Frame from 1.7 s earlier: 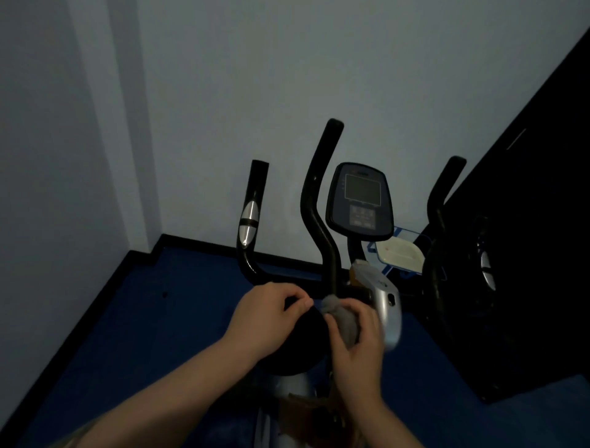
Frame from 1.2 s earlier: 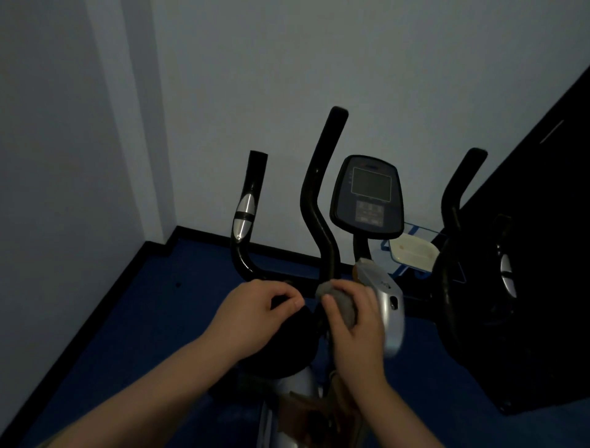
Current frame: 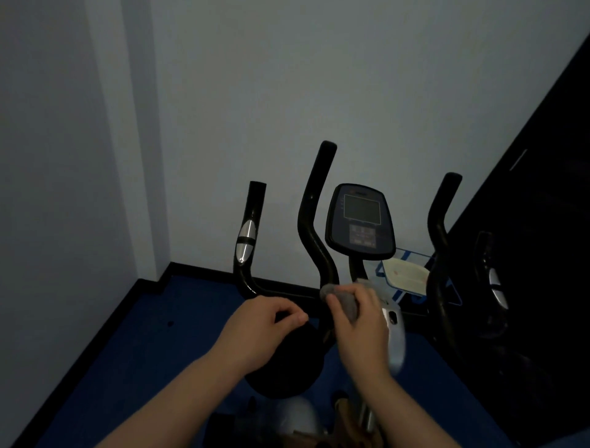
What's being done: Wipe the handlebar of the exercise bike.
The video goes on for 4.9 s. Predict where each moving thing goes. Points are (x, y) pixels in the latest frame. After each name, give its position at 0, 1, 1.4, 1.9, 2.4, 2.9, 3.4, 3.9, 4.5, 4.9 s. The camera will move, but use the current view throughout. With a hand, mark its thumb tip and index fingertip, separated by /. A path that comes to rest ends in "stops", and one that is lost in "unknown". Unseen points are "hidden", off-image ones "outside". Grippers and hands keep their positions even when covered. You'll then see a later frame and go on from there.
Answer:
gray cleaning cloth: (341, 301) (320, 242) (318, 236) (344, 324) (342, 329) (338, 332) (340, 333) (336, 320) (338, 296) (343, 306)
left hand: (308, 313)/(312, 319) (310, 307)/(292, 322) (309, 308)/(289, 324) (307, 304)/(286, 327) (304, 301)/(285, 329) stops
right hand: (329, 295)/(331, 295) (308, 242)/(309, 238) (310, 235)/(311, 233) (330, 320)/(330, 317) (331, 319)/(335, 324) (329, 321)/(329, 310) (329, 341)/(340, 306) (324, 328)/(329, 305) (327, 293)/(335, 286) (328, 304)/(336, 295)

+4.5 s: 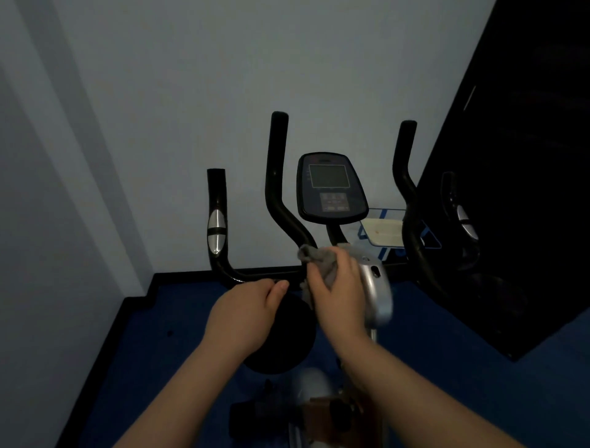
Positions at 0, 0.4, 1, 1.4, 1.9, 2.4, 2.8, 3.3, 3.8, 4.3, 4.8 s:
gray cleaning cloth: (319, 264) (326, 272) (320, 287) (322, 288) (312, 267) (314, 271) (317, 274) (312, 253) (312, 265) (313, 266) (302, 229)
right hand: (308, 264)/(314, 255) (310, 274)/(317, 263) (324, 289)/(321, 265) (308, 297)/(314, 268) (305, 253)/(305, 247) (303, 273)/(304, 259) (308, 273)/(308, 263) (305, 244)/(306, 239) (306, 261)/(307, 255) (305, 257)/(306, 250) (299, 215)/(301, 216)

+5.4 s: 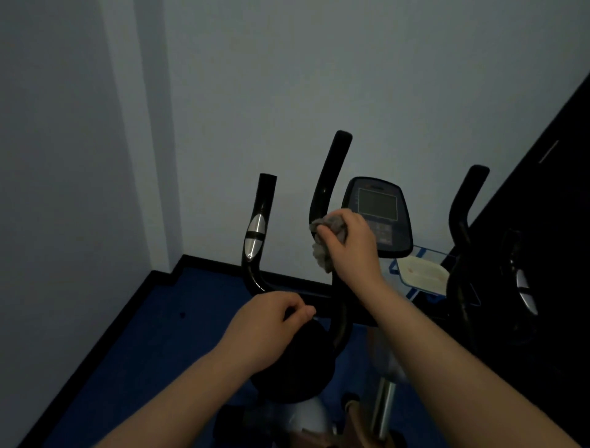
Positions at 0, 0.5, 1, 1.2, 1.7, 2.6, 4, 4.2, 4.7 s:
gray cleaning cloth: (328, 236) (330, 198) (322, 195) (328, 193) (319, 190) (308, 167) (315, 174) (326, 151) (315, 177)
right hand: (320, 224)/(324, 221) (324, 189)/(331, 187) (315, 193)/(318, 189) (320, 187)/(322, 180) (316, 188)/(313, 185) (315, 167)/(314, 163) (313, 177)/(312, 173) (321, 152)/(326, 134) (312, 173)/(311, 170)

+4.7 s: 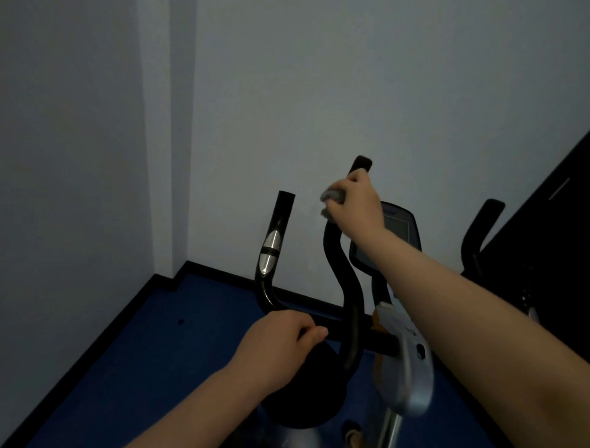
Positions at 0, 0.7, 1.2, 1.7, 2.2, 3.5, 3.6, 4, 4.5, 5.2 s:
gray cleaning cloth: (333, 199) (356, 198) (359, 187) (336, 222) (327, 225) (357, 279) (352, 268) (360, 277) (363, 313) (364, 349)
right hand: (330, 195)/(329, 192) (359, 194)/(355, 185) (365, 184)/(363, 175) (338, 214)/(332, 210) (325, 215)/(319, 216) (348, 278)/(340, 261) (348, 264)/(345, 245) (356, 279)/(358, 258) (353, 313)/(355, 293) (356, 352)/(360, 329)

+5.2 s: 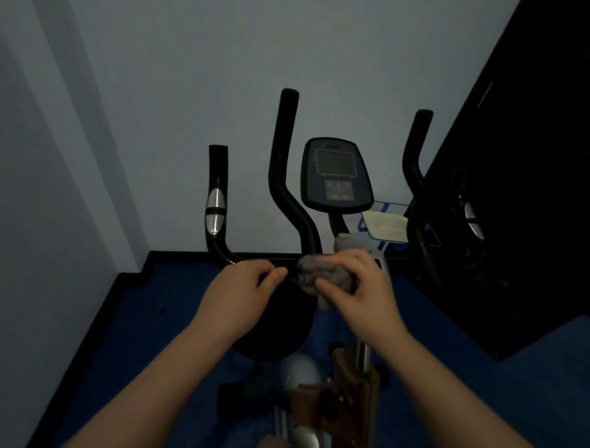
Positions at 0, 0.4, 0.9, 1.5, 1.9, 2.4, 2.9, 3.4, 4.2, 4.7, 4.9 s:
gray cleaning cloth: (324, 275) (325, 261) (325, 294) (326, 262) (331, 248) (337, 257) (331, 263) (333, 267) (331, 265) (329, 252) (332, 266)
right hand: (318, 281)/(316, 259) (321, 267)/(321, 243) (310, 303)/(314, 279) (327, 263)/(320, 241) (332, 250)/(329, 237) (336, 267)/(331, 245) (340, 251)/(337, 235) (336, 280)/(329, 251) (341, 257)/(335, 243) (339, 247)/(330, 237) (341, 256)/(329, 241)

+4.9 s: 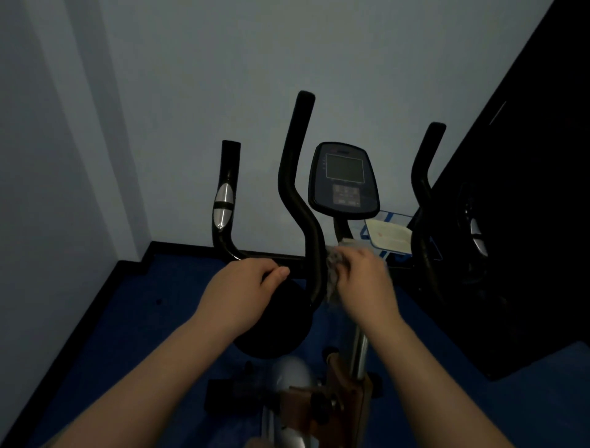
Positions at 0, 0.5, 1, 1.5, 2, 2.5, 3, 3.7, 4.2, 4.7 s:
gray cleaning cloth: (335, 270) (319, 233) (326, 255) (331, 268) (328, 290) (333, 286) (288, 301) (274, 300) (267, 303) (272, 289)
left hand: (287, 265)/(281, 288) (287, 265)/(279, 289) (287, 264)/(279, 288) (286, 263)/(280, 289) (285, 263)/(284, 285) (255, 269)/(274, 269) (242, 267)/(260, 273) (243, 272)/(262, 285) (244, 275)/(244, 303) (249, 277)/(246, 291)
right hand: (344, 261)/(333, 245) (319, 233)/(314, 222) (319, 255)/(319, 241) (322, 267)/(322, 252) (317, 288)/(319, 276) (330, 265)/(327, 254) (268, 270)/(277, 273) (262, 264)/(270, 274) (267, 310)/(283, 294) (280, 263)/(285, 280)

